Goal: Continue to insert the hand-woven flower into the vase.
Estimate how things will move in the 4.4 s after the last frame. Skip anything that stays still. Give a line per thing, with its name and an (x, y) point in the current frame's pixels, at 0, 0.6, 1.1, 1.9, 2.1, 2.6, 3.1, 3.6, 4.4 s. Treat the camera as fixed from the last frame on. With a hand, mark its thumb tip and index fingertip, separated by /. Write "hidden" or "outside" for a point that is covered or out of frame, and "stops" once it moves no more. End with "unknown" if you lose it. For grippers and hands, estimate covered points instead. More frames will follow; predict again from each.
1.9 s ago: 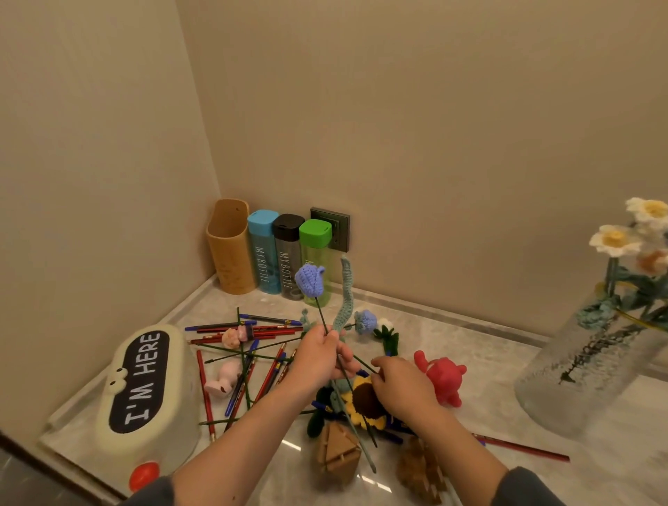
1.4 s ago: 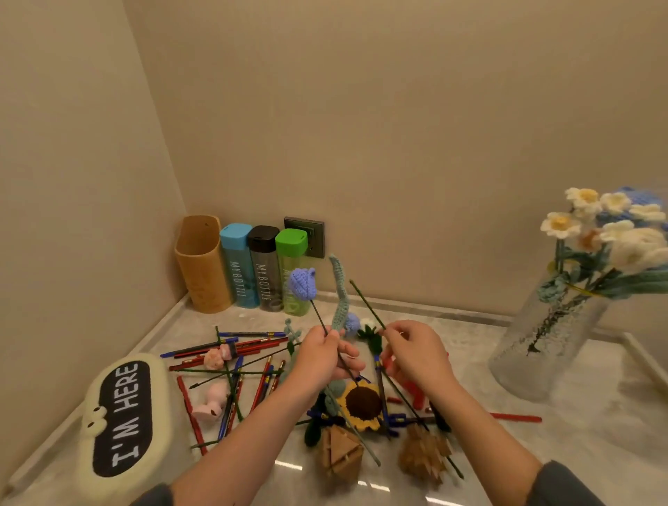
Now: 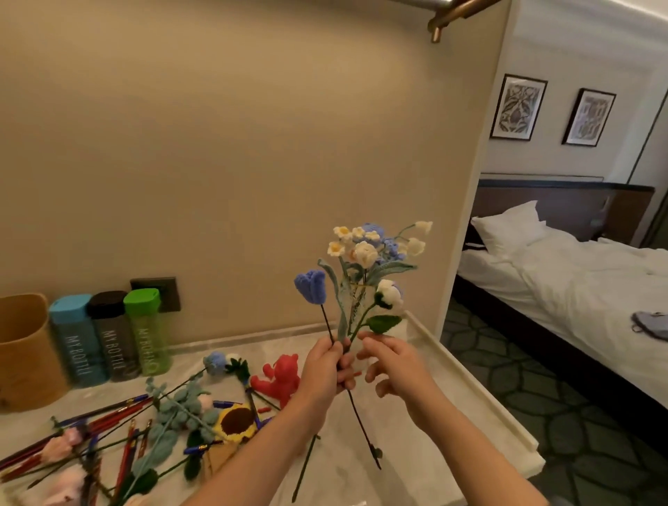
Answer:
blue crochet tulip with long leaf: (323, 309) (342, 275) (350, 229) (348, 229) (348, 231) (354, 237) (337, 255) (344, 251) (344, 251)
white crochet rose with blue center: (363, 321) (445, 270) (451, 223) (439, 191) (442, 189) (416, 224) (401, 255) stops
left hand: (338, 343)/(349, 347) (345, 290)/(358, 288) (350, 241)/(359, 234) (351, 245)/(356, 239) (353, 248)/(360, 240) (355, 260)/(356, 258) (352, 273)/(344, 273) (342, 289)/(335, 278) (192, 381)/(193, 376)
right hand: (364, 341)/(355, 340) (434, 274)/(433, 273) (445, 223)/(443, 226) (433, 199)/(430, 203) (435, 196)/(432, 201) (401, 236)/(400, 241) (382, 277)/(377, 278) (375, 313)/(373, 317) (237, 386)/(234, 392)

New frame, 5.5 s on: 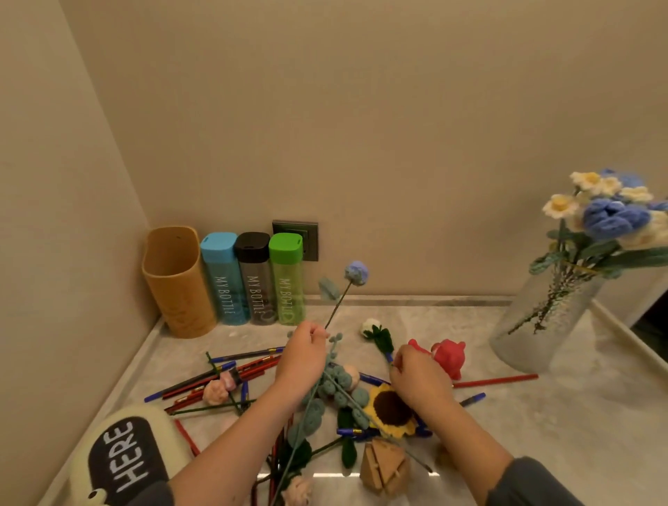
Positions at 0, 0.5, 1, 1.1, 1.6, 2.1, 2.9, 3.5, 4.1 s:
blue crochet rose: (341, 298) (355, 295) (368, 300) (370, 302) (356, 264) (488, 240) (626, 233) (651, 146) (616, 142)
white crochet rose: (382, 341) (383, 342) (385, 346) (384, 347) (401, 267) (549, 230) outside outside outside
left hand: (319, 324)/(329, 331) (340, 323)/(348, 331) (353, 330)/(361, 338) (355, 331)/(363, 338) (357, 293)/(362, 309) (503, 303)/(492, 316) outside outside outside
right hand: (392, 360)/(393, 361) (393, 347)/(393, 356) (415, 377)/(405, 371) (414, 377)/(406, 369) (407, 294)/(404, 296) (517, 282)/(515, 265) outside outside outside

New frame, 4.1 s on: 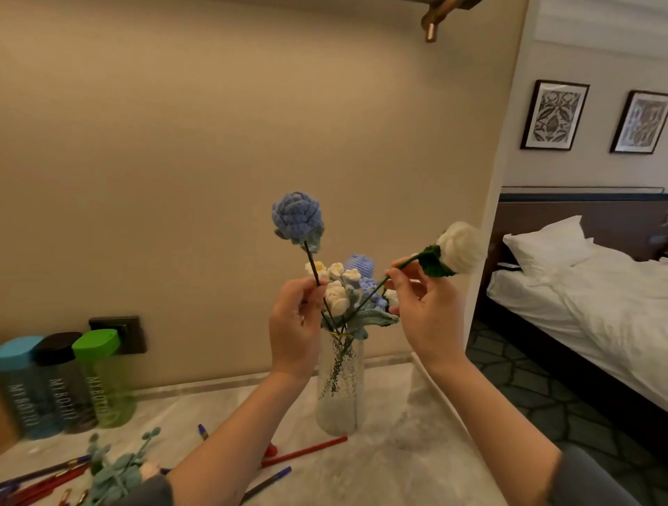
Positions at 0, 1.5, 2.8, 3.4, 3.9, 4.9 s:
blue crochet rose: (306, 242) (324, 284) (306, 270) (310, 255) (324, 232) (320, 297)
white crochet rose: (426, 259) (360, 260) hidden hidden hidden hidden
left hand: (321, 286)/(324, 281) (327, 310)/(327, 310) (325, 307)/(326, 303) (319, 292)/(328, 279) (329, 285)/(338, 266) (335, 336)/(332, 333)
right hand: (394, 268)/(391, 268) (364, 281)/(371, 272) (357, 290)/(344, 271) (343, 284)/(344, 278) (340, 280)/(333, 272) (344, 286)/(336, 271)

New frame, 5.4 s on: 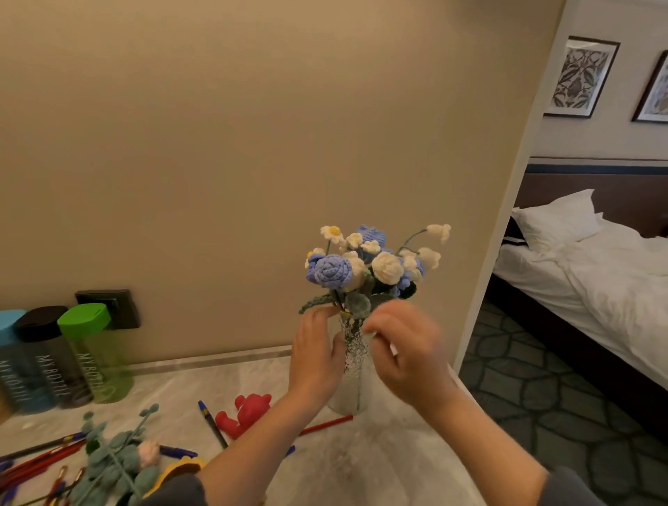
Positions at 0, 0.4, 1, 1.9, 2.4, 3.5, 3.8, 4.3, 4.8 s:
clear glass vase with crochet flowers: (354, 365) (347, 359) (361, 356) (368, 362) (376, 363) stops
crochet eucalyptus sprig: (113, 456) (113, 456) (113, 456) (113, 456) (113, 456) (113, 456) (102, 485) (111, 407) (194, 350)
crochet eucalyptus sprig: (122, 469) (122, 469) (122, 469) (122, 469) (122, 469) (122, 469) (112, 475) (124, 397) (227, 357)
left hand: (339, 331)/(338, 309) (328, 344)/(329, 315) (345, 343)/(349, 308) (351, 352)/(341, 320) (357, 384)/(358, 348) outside/(81, 483) outside/(82, 485) (62, 430)/(79, 407) (203, 376)/(196, 394)
right hand: (382, 322)/(371, 330) (355, 339)/(375, 329) (357, 330)/(378, 312) (368, 339)/(384, 318) (381, 372)/(387, 338) (124, 485)/(126, 475) (117, 480)/(130, 473) (132, 406)/(126, 414) (222, 395)/(210, 390)

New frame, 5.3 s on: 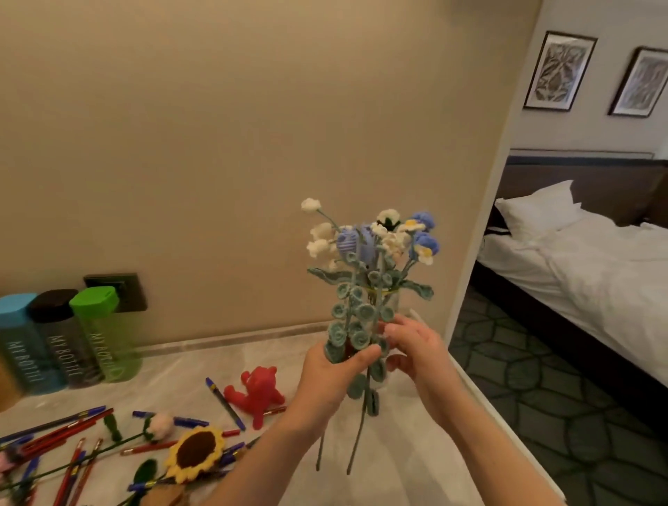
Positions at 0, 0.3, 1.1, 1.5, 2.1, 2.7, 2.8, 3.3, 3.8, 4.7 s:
crochet eucalyptus sprig: (340, 318) (353, 298) (372, 219) (358, 193) (319, 181) (347, 204) (350, 205) (375, 204) (373, 254) (371, 257)
crochet eucalyptus sprig: (369, 318) (408, 301) (421, 229) (424, 204) (453, 191) (407, 240) (407, 237) (411, 201) (400, 246) (403, 250)
left hand: (377, 348)/(376, 333) (392, 313)/(388, 312) (400, 245)/(404, 235) (386, 220)/(372, 216) (341, 204)/(348, 207) (369, 232)/(367, 230) (371, 232)/(368, 231) (380, 234)/(376, 238) (379, 273)/(368, 278) (351, 298)/(342, 279)
right hand: (379, 332)/(368, 326) (420, 290)/(413, 298) (426, 230)/(412, 228) (419, 203)/(400, 201) (457, 183)/(448, 172) (395, 250)/(399, 253) (395, 247)/(400, 249) (409, 202)/(408, 203) (395, 251)/(397, 263) (382, 315)/(388, 310)

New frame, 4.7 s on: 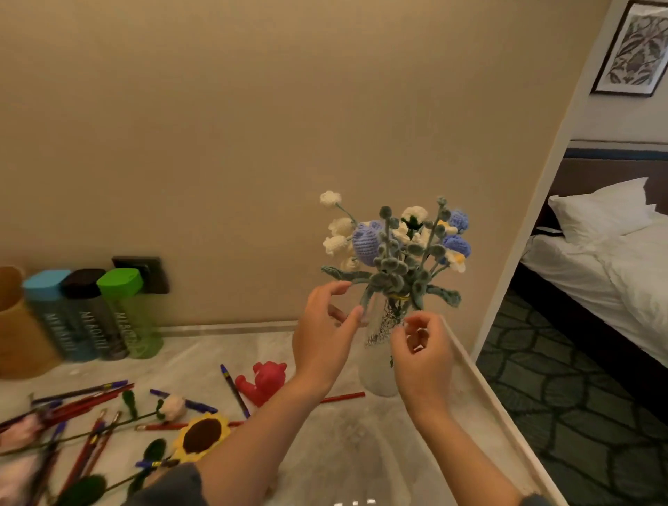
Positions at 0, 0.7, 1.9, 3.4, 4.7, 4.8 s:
pale pink crochet rose: (157, 411) (157, 411) (130, 378) (33, 325) (374, 268) (386, 266)
pale pink crochet rose: hidden outside outside (72, 389) (452, 280) (468, 277)
left hand: (362, 305)/(354, 282) (128, 442)/(121, 432) (97, 400)/(109, 389) (8, 375)/(30, 371) (360, 337)/(378, 332) (377, 336)/(394, 333)
right hand: (397, 325)/(402, 321) (196, 418)/(184, 413) (141, 369)/(148, 348) (83, 386)/(69, 378) (381, 337)/(376, 333) (406, 332)/(400, 330)

